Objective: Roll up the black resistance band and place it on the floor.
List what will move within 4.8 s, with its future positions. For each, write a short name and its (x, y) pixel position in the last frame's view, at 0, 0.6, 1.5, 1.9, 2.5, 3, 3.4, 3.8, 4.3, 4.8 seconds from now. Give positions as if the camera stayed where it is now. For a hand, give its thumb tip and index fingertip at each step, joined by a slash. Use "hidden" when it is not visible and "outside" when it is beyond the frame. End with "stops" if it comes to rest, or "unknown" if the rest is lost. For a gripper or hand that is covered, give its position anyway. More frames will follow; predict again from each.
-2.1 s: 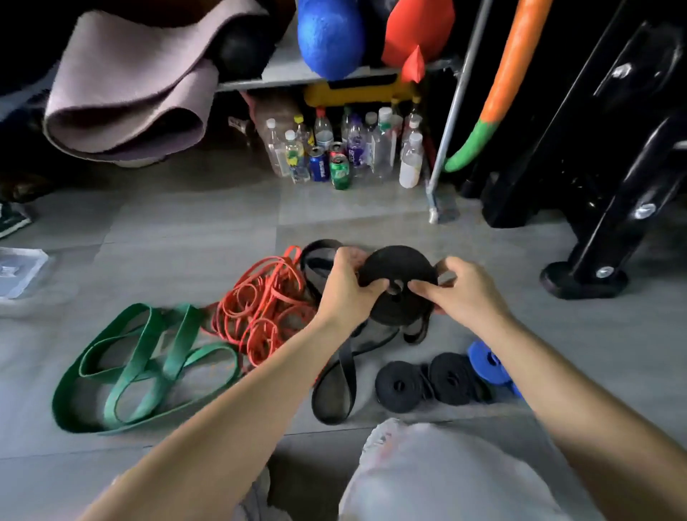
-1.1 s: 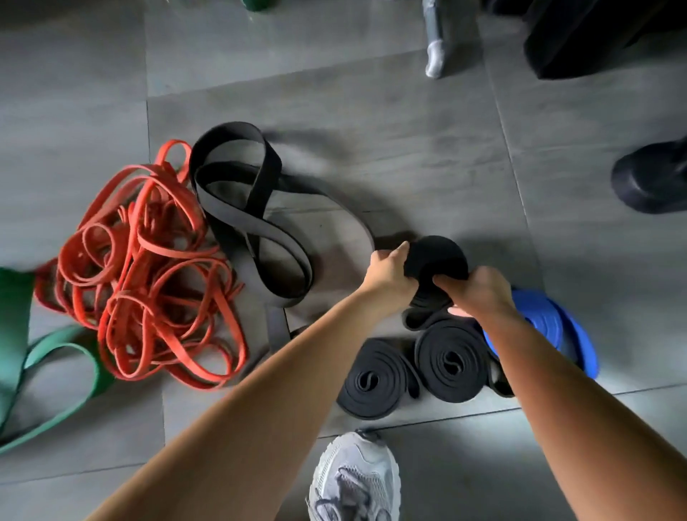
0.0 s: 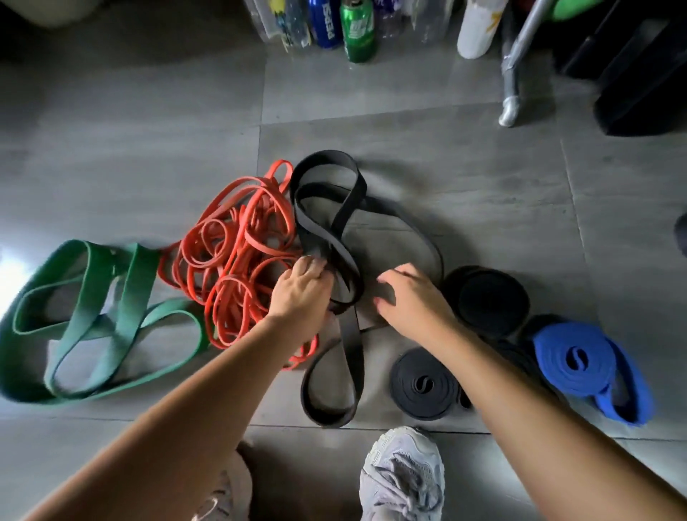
black resistance band: (338, 269) (299, 255) hidden hidden hidden (9, 384) (156, 420) outside outside outside
left hand: (333, 306)/(330, 271) (54, 185)/outside unknown
right hand: (374, 295)/(378, 274) (286, 256)/(322, 158) unknown

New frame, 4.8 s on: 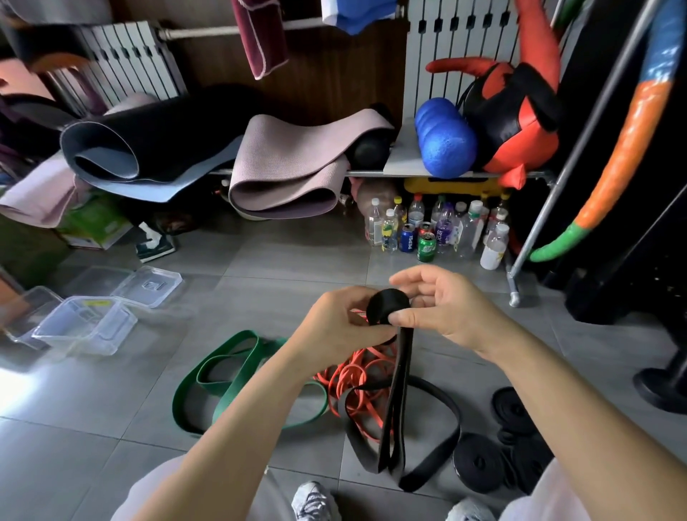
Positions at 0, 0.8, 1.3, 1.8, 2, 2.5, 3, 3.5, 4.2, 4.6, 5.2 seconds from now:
black resistance band: (397, 349) (392, 306) (390, 329) (387, 291) (389, 297) (380, 290) (391, 290) (383, 308) (392, 318) (390, 287) (395, 316)
left hand: (395, 330)/(398, 300) (378, 294)/(384, 274) (378, 335)/(389, 306) (382, 299)/(380, 272) (385, 314)/(381, 277) (380, 298)/(373, 270) (388, 301)/(379, 267) (381, 320)/(384, 286) (391, 329)/(394, 284) (380, 299)/(379, 260) (389, 325)/(396, 284)
right hand: (388, 321)/(386, 288) (387, 302)/(390, 275) (385, 340)/(389, 333) (393, 322)/(392, 282) (390, 324)/(388, 288) (388, 327)/(390, 291) (398, 309)/(395, 278) (390, 331)/(391, 289) (386, 330)/(385, 302) (406, 323)/(400, 279) (397, 329)/(389, 295)

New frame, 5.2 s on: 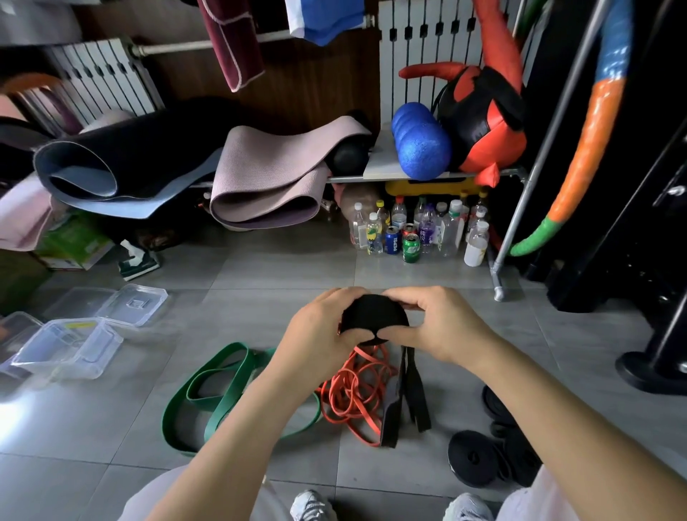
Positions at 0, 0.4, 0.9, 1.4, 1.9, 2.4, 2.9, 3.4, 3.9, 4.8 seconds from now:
black resistance band: (374, 318) (363, 278) (379, 316) (366, 273) (379, 321) (383, 277) (398, 335) (391, 332) (397, 369) (431, 395)
left hand: (368, 327)/(373, 287) (365, 292)/(348, 259) (365, 326)/(386, 285) (364, 284)/(341, 242) (368, 325)/(389, 292) (367, 283)/(368, 240) (386, 337)/(418, 284) (381, 345)/(372, 282) (390, 393)/(362, 326) (413, 401)/(408, 343)
right hand: (376, 330)/(366, 298) (381, 313)/(380, 272) (380, 330)/(373, 295) (390, 305)/(385, 264) (386, 331)/(377, 296) (405, 302)/(404, 258) (403, 339)/(393, 298) (426, 370)/(427, 322) (425, 398)/(431, 351) (468, 424)/(465, 359)

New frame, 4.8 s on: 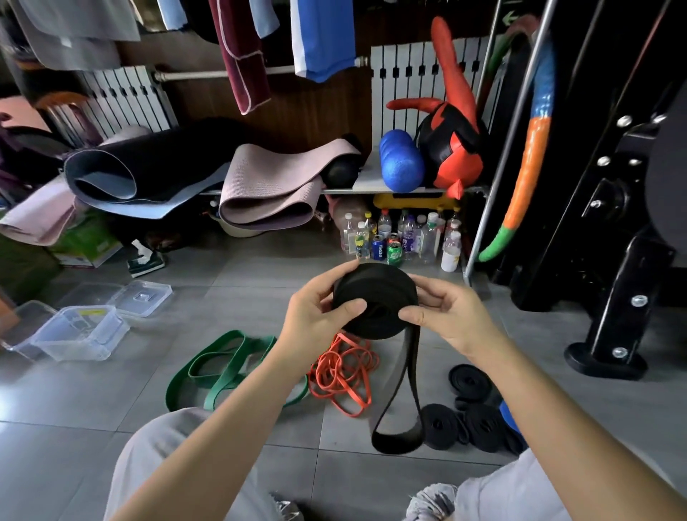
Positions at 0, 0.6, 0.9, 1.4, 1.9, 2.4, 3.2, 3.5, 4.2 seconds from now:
black resistance band: (375, 301) (377, 320) (370, 286) (375, 307) (368, 284) (374, 303) (390, 292) (387, 302) (384, 266)
left hand: (364, 306)/(359, 263) (368, 322)/(393, 275) (362, 291)/(362, 238) (374, 308)/(404, 257) (361, 283)/(362, 235) (368, 304)/(395, 256) (385, 302)/(376, 245) (382, 302)/(402, 249) (378, 263)/(387, 208)
right hand: (398, 320)/(397, 281) (389, 323)/(393, 289) (398, 309)/(397, 272) (389, 307)/(384, 280) (395, 302)/(395, 270) (387, 295)/(388, 264) (410, 282)/(425, 264) (403, 288)/(415, 267) (411, 277)/(428, 254)

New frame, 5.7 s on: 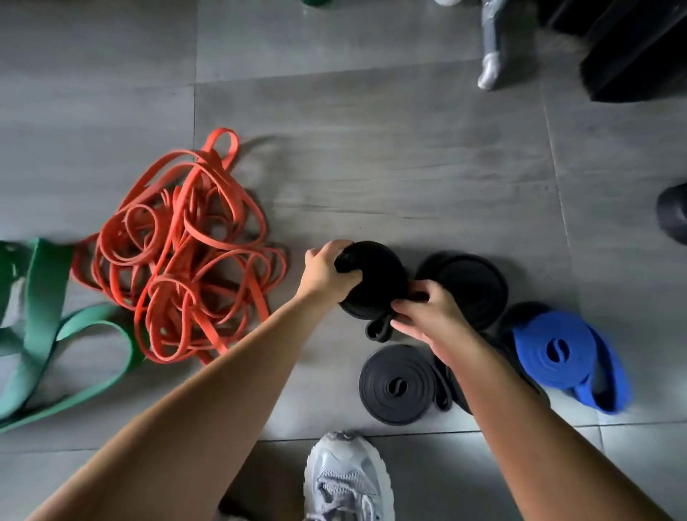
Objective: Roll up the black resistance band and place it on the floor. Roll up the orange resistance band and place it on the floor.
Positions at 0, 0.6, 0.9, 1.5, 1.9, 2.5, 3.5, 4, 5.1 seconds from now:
black resistance band: (371, 280) (379, 298) (381, 300) (371, 305) (366, 309) (366, 309) hidden hidden hidden
tangled orange resistance bands: (182, 249) (182, 249) (182, 249) (182, 249) (192, 249) (154, 287) hidden hidden hidden
left hand: (356, 271)/(352, 242) (378, 358)/(352, 260) (379, 360)/(358, 260) (363, 306)/(352, 268) (221, 291)/(205, 253) (18, 219)/(32, 215) unknown
right hand: (391, 304)/(400, 289) (373, 350)/(402, 316) (379, 353)/(406, 324) (392, 320)/(411, 290) (316, 323)/(330, 288) (208, 333)/(234, 276) unknown

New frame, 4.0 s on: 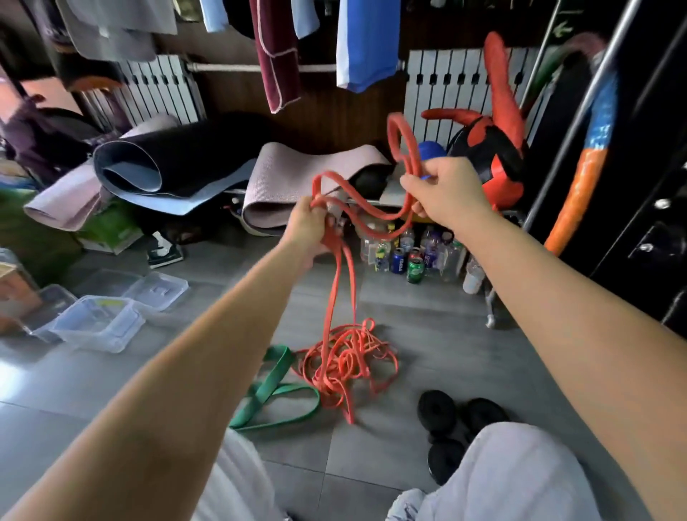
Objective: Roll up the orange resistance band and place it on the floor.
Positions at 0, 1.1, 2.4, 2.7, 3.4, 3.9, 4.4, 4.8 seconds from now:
tangled orange resistance bands: (346, 322) (353, 341) (350, 293) (352, 303) (350, 331) (342, 356) (342, 359) (341, 353)
left hand: (320, 209)/(329, 206) (376, 252)/(352, 217) (330, 229)/(343, 228) (334, 232)/(339, 236) (350, 348)/(346, 353) (325, 397)/(334, 394) (326, 397)/(332, 391) (313, 349)/(309, 357)
right hand: (403, 176)/(402, 183) (381, 245)/(377, 242) (413, 231)/(415, 231) (423, 243)/(424, 243) (384, 302)/(386, 307) (352, 364)/(364, 358) (348, 397)/(352, 379) (361, 372)/(367, 365)

